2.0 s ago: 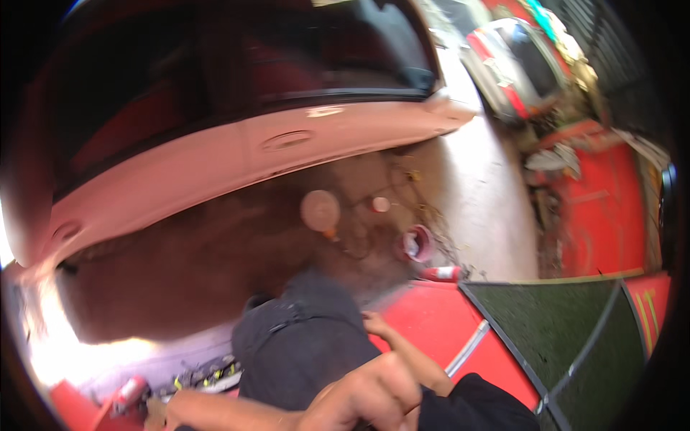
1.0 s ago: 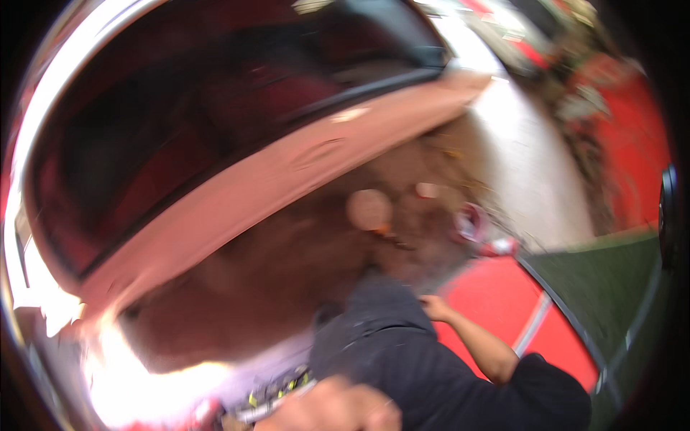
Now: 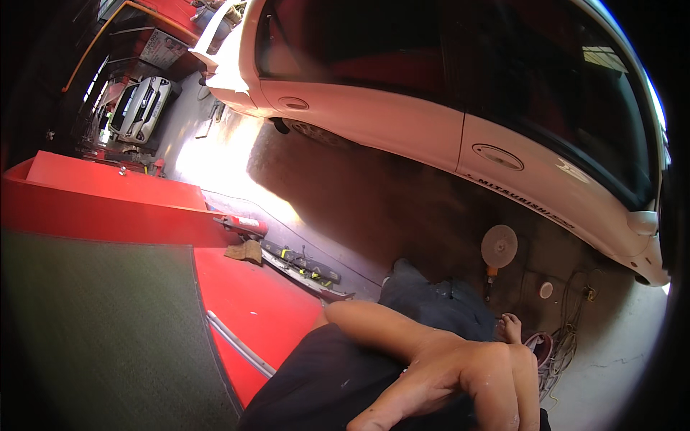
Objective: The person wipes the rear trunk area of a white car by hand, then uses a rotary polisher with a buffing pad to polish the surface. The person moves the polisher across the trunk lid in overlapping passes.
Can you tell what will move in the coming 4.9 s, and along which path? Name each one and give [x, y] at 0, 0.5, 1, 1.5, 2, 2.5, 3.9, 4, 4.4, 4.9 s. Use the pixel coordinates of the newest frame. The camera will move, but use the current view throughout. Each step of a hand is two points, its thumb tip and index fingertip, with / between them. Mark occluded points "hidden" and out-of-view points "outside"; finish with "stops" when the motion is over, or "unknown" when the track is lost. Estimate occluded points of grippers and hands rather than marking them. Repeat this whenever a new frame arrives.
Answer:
right hand: [503, 316]/[502, 314] [511, 315]/[510, 313] [497, 328]/[495, 328] [503, 315]/[501, 315] [503, 325]/[501, 325] [498, 338]/[497, 337] [554, 331]/[554, 331] [556, 326]/[559, 324] [549, 306]/[559, 299] [544, 298]/[560, 295]

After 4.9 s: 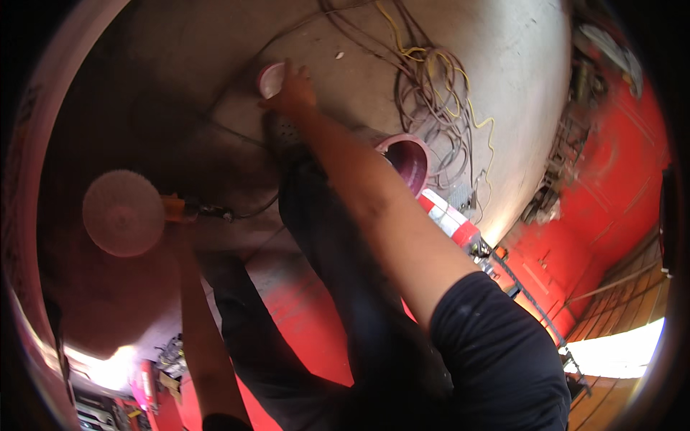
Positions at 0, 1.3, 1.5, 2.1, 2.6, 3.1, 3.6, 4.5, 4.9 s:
yellow rotary polisher with wool pad: [160, 210] [143, 329] [136, 326] [132, 312] stops
small round tub of polishing compound: [275, 82] [113, 262] [101, 268] stops
left hand: [180, 223]/[176, 223] [147, 301]/[149, 300] [143, 304]/[149, 306] [142, 290]/[146, 294] [197, 375]/[190, 364] [215, 375]/[209, 370] [209, 366]/[206, 361] [188, 381]/[175, 374] [184, 379]/[175, 372]
right hand: [262, 107]/[292, 56] [130, 266]/[97, 247] [118, 270]/[91, 259] [117, 269]/[97, 271] [122, 260]/[109, 259] [109, 285]/[103, 273] unknown

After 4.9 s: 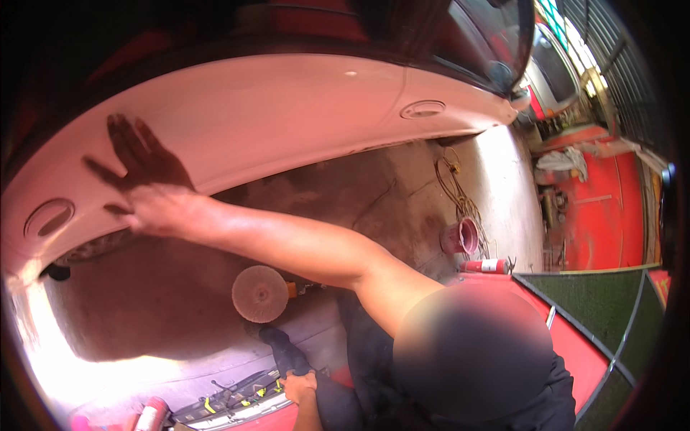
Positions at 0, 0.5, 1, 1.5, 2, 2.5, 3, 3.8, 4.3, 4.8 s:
left hand: [314, 374]/[292, 374] [317, 370]/[297, 371] [319, 369]/[303, 370] [322, 369]/[304, 371] [314, 369]/[299, 371] [314, 369]/[299, 372] [315, 369]/[301, 371] [315, 368]/[300, 371] [316, 364]/[302, 370] [325, 369]/[315, 373]
right hand: [110, 219]/[88, 159] [353, 112]/[391, 76] [332, 124]/[358, 75] [184, 194]/[153, 143] [179, 200]/[149, 172] [310, 159]/[330, 109] [235, 217]/[217, 163] [263, 190]/[241, 159] [329, 170]/[332, 128] [284, 312]/[269, 286]

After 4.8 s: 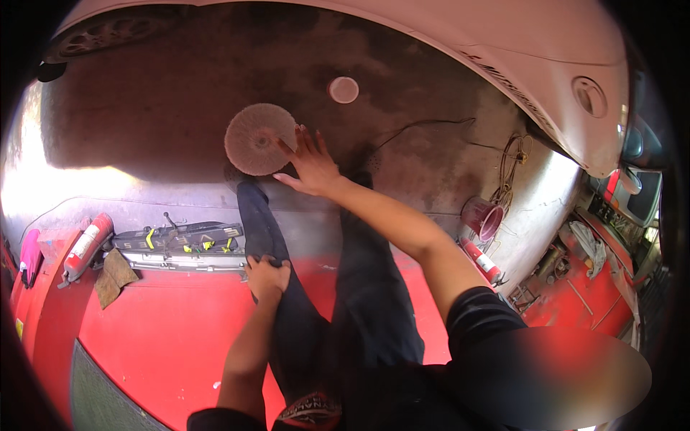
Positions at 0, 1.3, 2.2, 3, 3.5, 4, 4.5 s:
left hand: [284, 264]/[271, 260] [270, 271]/[263, 269] [281, 274]/[276, 272] [278, 251]/[265, 253] stops
right hand: [277, 177]/[278, 137] [312, 159]/[325, 135] [313, 104]/[322, 85] [377, 77]/[422, 57] [400, 21]/outside outside [176, 43]/[132, 17]

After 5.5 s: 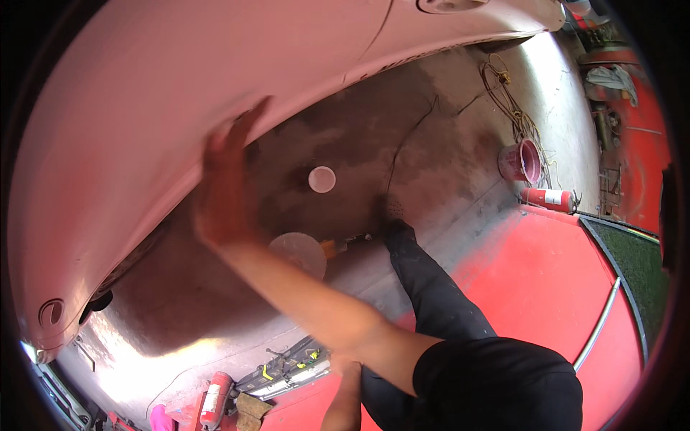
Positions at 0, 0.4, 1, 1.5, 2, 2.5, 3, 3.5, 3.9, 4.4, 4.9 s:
yellow rotary polisher with wool pad: [320, 251] [320, 251] [320, 251] [320, 251] [320, 251] [320, 251] [320, 251] [320, 251] [331, 261] [319, 350] [300, 334]
left hand: [357, 342]/[345, 349] [350, 344]/[339, 349] [366, 352]/[363, 354] [360, 351]/[356, 354] [361, 352]/[358, 355] [362, 353]/[359, 356] [360, 351]/[356, 353] [358, 357]/[354, 358] [345, 353]/[332, 352] [300, 374]/[291, 376] [310, 381]/[301, 397]
right hand: [178, 149]/[249, 108] [181, 307]/[181, 266] [304, 292]/[304, 265] [283, 298]/[268, 278] [286, 298]/[277, 276] [326, 302]/[322, 280] [300, 310]/[304, 280] [317, 255]/[308, 239] [340, 274]/[331, 257] [348, 345]/[345, 348] [386, 317]/[371, 294]

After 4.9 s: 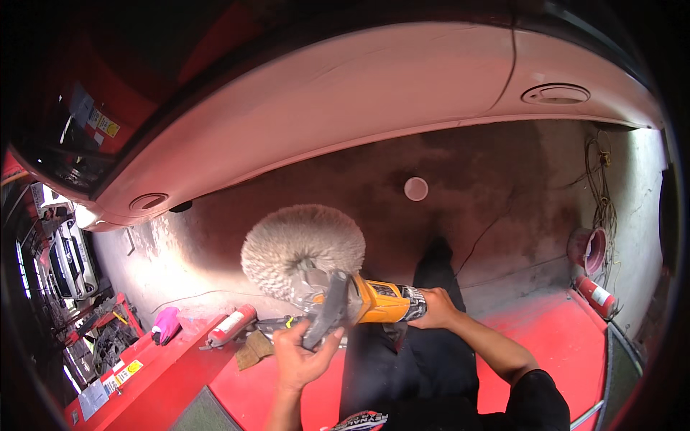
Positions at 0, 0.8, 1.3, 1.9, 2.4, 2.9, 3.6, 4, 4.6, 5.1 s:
yellow rotary polisher with wool pad: [347, 295] [424, 299] [423, 299] [453, 300] [457, 290] [443, 253] [255, 248] [227, 242] [430, 221] [219, 245]
left hand: [336, 328]/[323, 337] [370, 298]/[347, 330] [381, 296]/[354, 313] [412, 315]/[375, 335] [412, 301]/[378, 323] [420, 267]/[381, 271] [217, 258]/[229, 276] [214, 259]/[222, 279] [415, 252]/[393, 254] [199, 259]/[202, 262]
right hand: [408, 319]/[407, 297] [498, 328]/[493, 307] [507, 320]/[505, 304] [530, 299]/[519, 278] [527, 290]/[515, 263] [512, 283]/[519, 242] [387, 272]/[401, 234] [366, 260]/[378, 222] [512, 264]/[517, 229] [358, 293]/[378, 252]

